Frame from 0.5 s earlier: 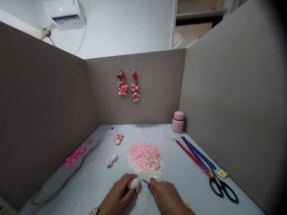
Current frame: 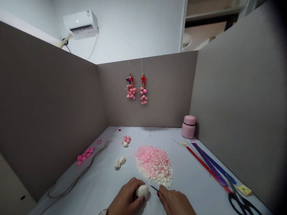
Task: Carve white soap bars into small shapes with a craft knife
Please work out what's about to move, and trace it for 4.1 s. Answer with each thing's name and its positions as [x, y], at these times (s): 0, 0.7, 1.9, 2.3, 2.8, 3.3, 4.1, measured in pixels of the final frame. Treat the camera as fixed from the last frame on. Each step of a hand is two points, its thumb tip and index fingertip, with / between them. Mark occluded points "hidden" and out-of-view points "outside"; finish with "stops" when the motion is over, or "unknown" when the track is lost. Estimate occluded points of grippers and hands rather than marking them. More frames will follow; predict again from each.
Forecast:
white oval soap bar: [142, 192] [149, 189] [178, 176] [176, 177] [179, 173] [164, 195] [142, 188]
yellow craft knife: [158, 191] [167, 179] [190, 199] [188, 200] [188, 196] [177, 204] [159, 183]
left hand: [145, 198]/[148, 191] [152, 194]/[153, 185] [151, 168]/[156, 173] [151, 180]/[151, 177] [162, 199]/[164, 201] [157, 198]/[158, 181] [144, 192]/[146, 189]
right hand: [162, 194]/[161, 199] [162, 179]/[161, 188] [180, 167]/[182, 176] [177, 166]/[180, 175] [181, 165]/[182, 173] [163, 179]/[164, 184] [155, 182]/[156, 190]

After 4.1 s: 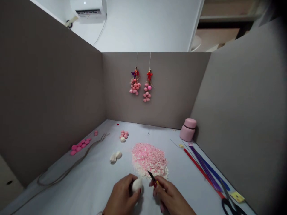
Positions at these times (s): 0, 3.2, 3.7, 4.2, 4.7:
white oval soap bar: [137, 186] [138, 193] [138, 193] [138, 196] [138, 197]
yellow craft knife: [155, 182] [150, 206] [149, 204] [150, 209] [150, 207]
left hand: [139, 190]/[141, 187] [139, 200]/[143, 188] [140, 199]/[143, 188] [137, 204]/[143, 190] [136, 203]/[143, 190]
right hand: [151, 181]/[152, 189] [158, 208]/[153, 206] [155, 204]/[150, 202] [160, 212]/outside [156, 213]/[155, 214]

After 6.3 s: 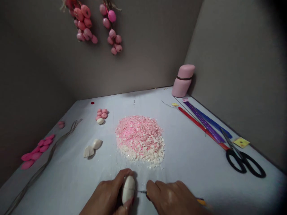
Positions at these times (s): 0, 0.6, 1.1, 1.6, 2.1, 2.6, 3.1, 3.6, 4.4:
yellow craft knife: [146, 192] [144, 190] [144, 191] [145, 190] [146, 190] [145, 190] [146, 187] stops
left hand: [129, 198]/[136, 176] [128, 198]/[136, 178] [128, 198]/[136, 177] [128, 199]/[136, 178] [128, 196]/[135, 178] [131, 199]/[134, 181] [136, 206]/[134, 179] [129, 204]/[137, 177] outside/[135, 177]
right hand: [152, 191]/[152, 200] [154, 193]/[151, 196] [156, 194]/[152, 196] [164, 199]/[152, 196] [167, 204]/[154, 197] [164, 202]/[152, 197] [162, 197]/[151, 195] [157, 187]/[151, 192] [158, 191]/[151, 192]

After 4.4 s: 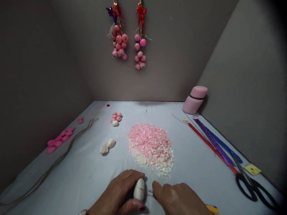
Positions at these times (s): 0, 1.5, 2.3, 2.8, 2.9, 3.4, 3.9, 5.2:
left hand: [145, 212]/[149, 179] [142, 201]/[148, 182] [144, 200]/[148, 182] [142, 196]/[145, 177] [141, 196]/[145, 176] [142, 204]/[148, 179] [146, 211]/[151, 183] [145, 199]/[149, 182]
right hand: [165, 200]/[158, 199] [172, 206]/[158, 203] [171, 203]/[160, 202] [172, 205]/[163, 204] [170, 200]/[164, 203] [161, 198]/[159, 205] [165, 203]/[158, 203] outside/[158, 203]

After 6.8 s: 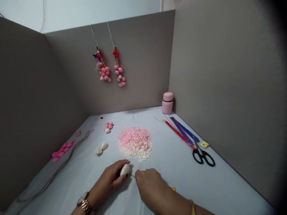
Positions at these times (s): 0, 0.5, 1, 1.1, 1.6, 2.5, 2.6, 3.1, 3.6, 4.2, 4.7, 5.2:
yellow craft knife: [135, 177] [143, 163] [140, 167] [138, 172] [139, 176] [139, 177] [140, 177] [139, 179] [138, 178] stops
left hand: [127, 173]/[131, 164] [131, 170]/[123, 168] [124, 173]/[124, 167] [129, 182]/[130, 160] [131, 183]/[133, 164] [131, 181]/[132, 165] [131, 181]/[132, 166] [130, 181]/[132, 165] [127, 179]/[131, 165] [124, 178]/[127, 163] [124, 179]/[128, 162] [124, 180]/[128, 163]
right hand: [145, 183]/[139, 185] [150, 166]/[147, 170] [144, 169]/[143, 174] [142, 173]/[142, 178] [143, 179]/[142, 182] [151, 186]/[143, 182] [152, 188]/[143, 183] [151, 191]/[142, 184] [151, 190]/[143, 185] [146, 187]/[140, 183] [148, 187]/[141, 183] [148, 188]/[140, 183]

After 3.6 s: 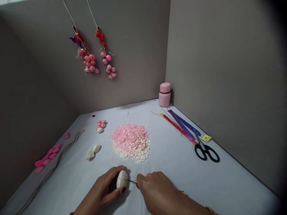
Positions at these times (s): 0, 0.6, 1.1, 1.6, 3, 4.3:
right hand: [151, 195]/[142, 190] [145, 192]/[138, 188] [147, 193]/[139, 188] [148, 194]/[139, 188] [145, 195]/[137, 189] [141, 184]/[140, 186]

